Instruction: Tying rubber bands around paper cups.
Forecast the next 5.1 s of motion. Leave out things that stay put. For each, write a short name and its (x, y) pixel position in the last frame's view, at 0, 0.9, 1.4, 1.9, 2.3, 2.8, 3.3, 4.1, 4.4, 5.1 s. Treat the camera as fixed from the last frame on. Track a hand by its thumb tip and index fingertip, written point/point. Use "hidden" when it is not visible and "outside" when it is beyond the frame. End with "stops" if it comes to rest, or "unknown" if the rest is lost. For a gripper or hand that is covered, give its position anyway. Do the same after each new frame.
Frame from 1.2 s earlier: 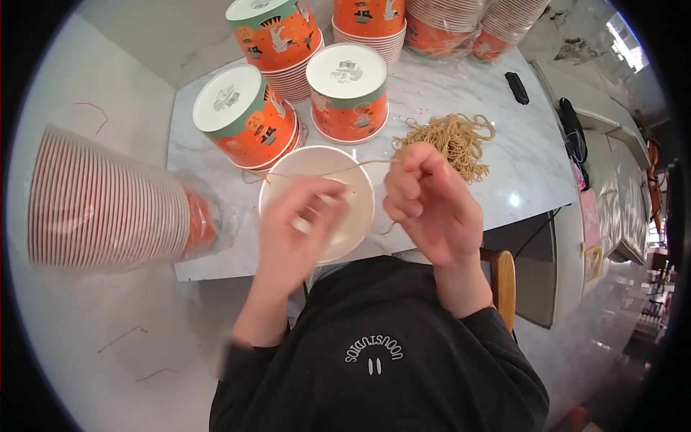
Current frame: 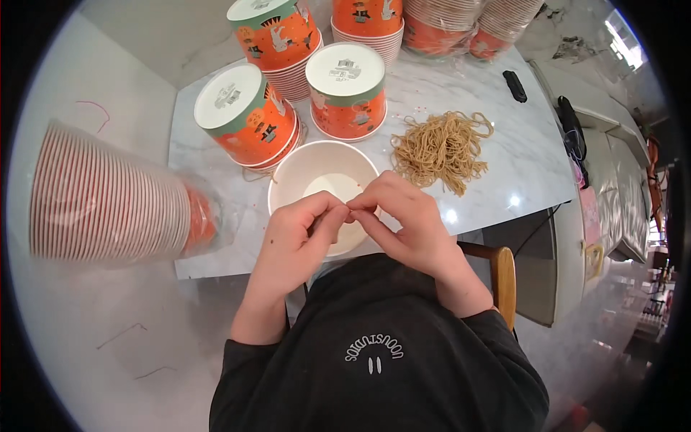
orange paper bucket with white interior: (325, 198) (324, 184) (324, 184) (303, 213) (315, 205) (310, 206) (343, 254) (347, 260) (337, 263) (335, 250)
tan string: (348, 208) (352, 193) (350, 195) (351, 204) (364, 197) (351, 195) (349, 210) (341, 193) (325, 212) (309, 217)
left hand: (342, 212)/(347, 217) (334, 218)/(338, 180) (339, 219)/(342, 184) (341, 210)/(343, 202) (340, 208)/(338, 207) (340, 204)/(343, 188) (342, 214)/(348, 187) (322, 193)/(321, 185) (312, 201)/(309, 195) (305, 223)/(299, 204)
right hand: (362, 218)/(357, 204) (363, 201)/(366, 192) (360, 202)/(364, 195) (362, 211)/(357, 203) (385, 197)/(380, 188) (360, 209)/(353, 195) (374, 215)/(359, 210) (345, 205)/(344, 192) (337, 232)/(340, 220) (338, 205)/(338, 193)

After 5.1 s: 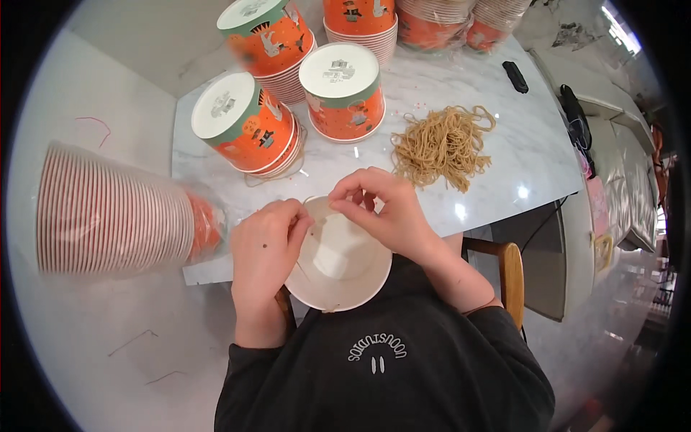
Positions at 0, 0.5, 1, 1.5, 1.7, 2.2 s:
tan string: (310, 221) (318, 222) (320, 236) (331, 238) (326, 237) (322, 243)
left hand: (306, 227)/(300, 208) (326, 208)/(315, 181) (317, 202)/(314, 195) (322, 209)/(318, 200) (317, 203)/(312, 198) (317, 201)/(322, 200)
right hand: (337, 208)/(337, 196) (346, 180)/(347, 172) (344, 188)/(345, 179) (334, 197)/(332, 191) (335, 199)/(332, 192) (341, 206)/(336, 202)

